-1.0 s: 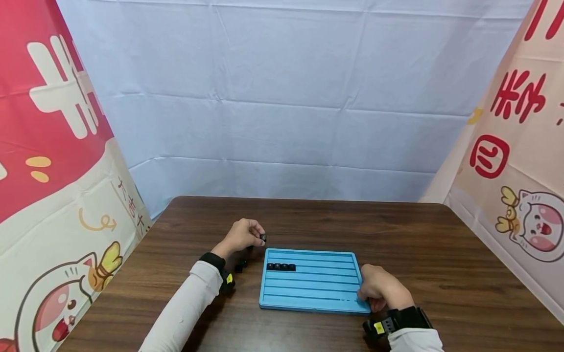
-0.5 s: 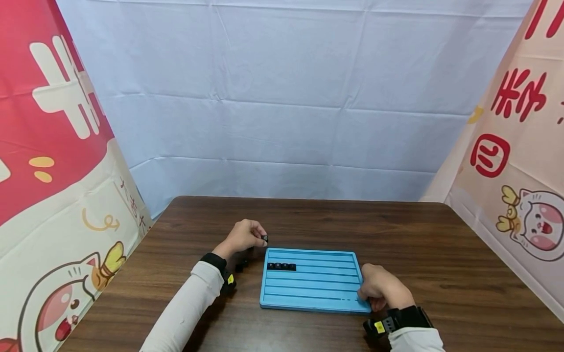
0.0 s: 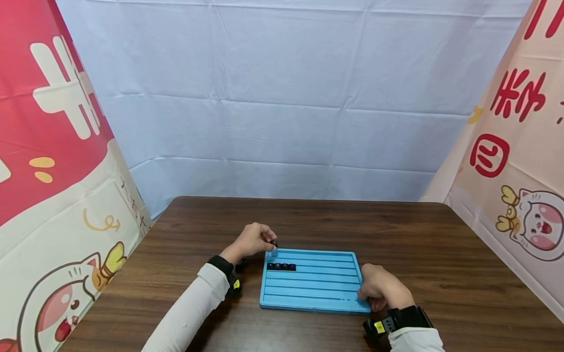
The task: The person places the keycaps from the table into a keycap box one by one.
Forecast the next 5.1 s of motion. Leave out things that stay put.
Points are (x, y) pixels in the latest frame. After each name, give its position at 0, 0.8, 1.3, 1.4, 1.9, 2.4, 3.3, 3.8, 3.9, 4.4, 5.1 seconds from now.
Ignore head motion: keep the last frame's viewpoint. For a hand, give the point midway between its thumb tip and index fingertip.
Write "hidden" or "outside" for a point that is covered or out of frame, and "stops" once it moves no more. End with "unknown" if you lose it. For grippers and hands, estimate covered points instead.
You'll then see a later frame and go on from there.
small black keycap: (275, 243) (288, 253) (294, 257) (296, 258) (298, 261) (300, 264) stops
left hand: (282, 245) (294, 256) (301, 259) (302, 260) (305, 262) (307, 266) (307, 269) (307, 270) (308, 269) (310, 256) (306, 252)

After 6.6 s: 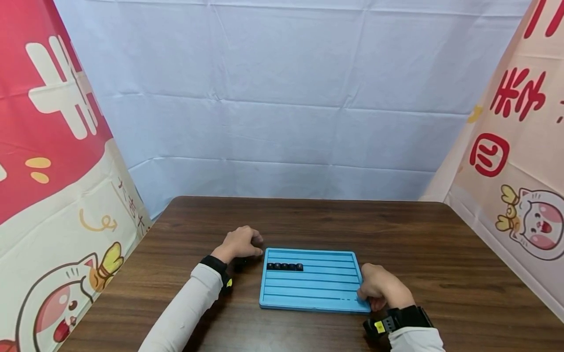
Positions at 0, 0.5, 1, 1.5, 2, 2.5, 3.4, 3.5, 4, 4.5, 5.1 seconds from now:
small black keycap: hidden hidden hidden (250, 245) (252, 243) (254, 239) (258, 233) (259, 234) (261, 235) stops
left hand: (269, 246) (266, 246) (262, 248) (260, 248) (261, 245) (261, 234) (267, 236) (267, 237) (270, 238) stops

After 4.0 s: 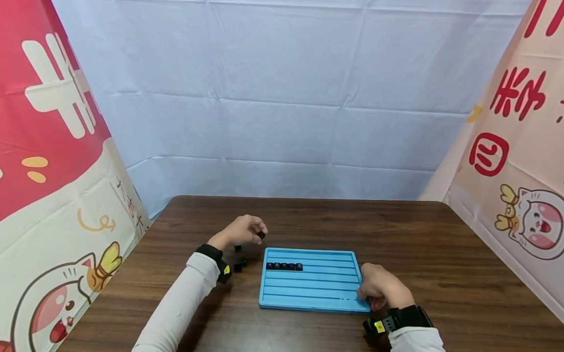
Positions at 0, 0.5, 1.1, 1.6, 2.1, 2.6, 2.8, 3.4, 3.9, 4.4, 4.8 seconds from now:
small black keycap: (261, 235) (261, 236) (262, 238) (262, 238) (263, 240) (265, 242) (266, 242) (269, 242) (277, 246) (284, 247) (290, 251)
left hand: (269, 238) (270, 240) (272, 241) (271, 241) (272, 242) (272, 244) (273, 244) (277, 242) (285, 247) (291, 248) (298, 252)

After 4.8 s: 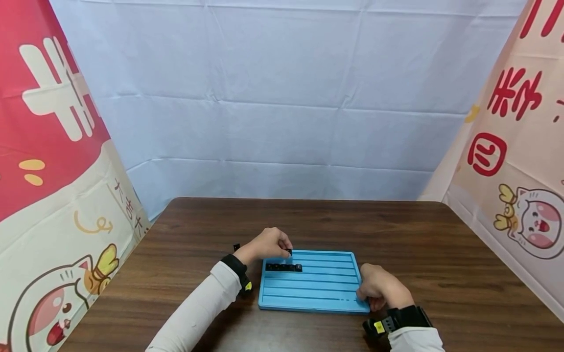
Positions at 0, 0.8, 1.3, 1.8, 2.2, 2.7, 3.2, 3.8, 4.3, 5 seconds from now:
small black keycap: (289, 252) (303, 258) (306, 263) (306, 266) stops
left hand: (297, 253) (312, 258) (315, 261) (315, 267) (314, 269) (313, 270) (315, 266) (308, 251) (305, 251) (290, 250)

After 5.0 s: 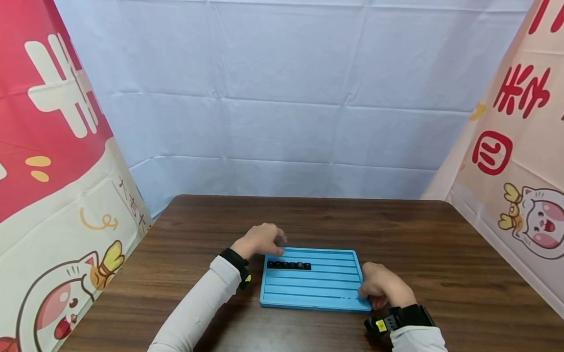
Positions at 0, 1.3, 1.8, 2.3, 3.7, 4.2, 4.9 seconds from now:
small black keycap: hidden hidden (245, 246) (246, 247) (243, 233) stops
left hand: (292, 247) (257, 246) (253, 247) (251, 247) (255, 237) stops

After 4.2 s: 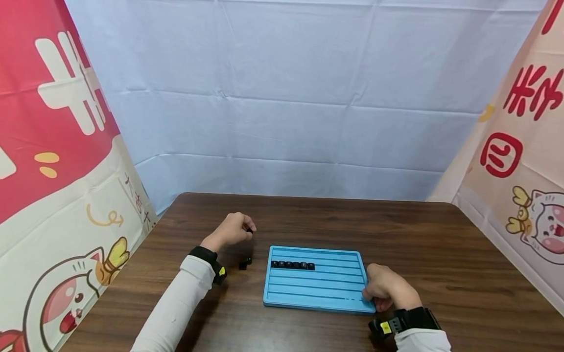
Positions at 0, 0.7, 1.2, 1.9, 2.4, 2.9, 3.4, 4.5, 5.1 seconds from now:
small black keycap: (249, 230) (252, 233) (254, 234) (258, 235) (259, 238) (262, 237) (267, 236) (284, 243) (299, 248)
left hand: (260, 233) (261, 235) (263, 235) (265, 237) (266, 239) (270, 239) (275, 239) (291, 245) (305, 251)

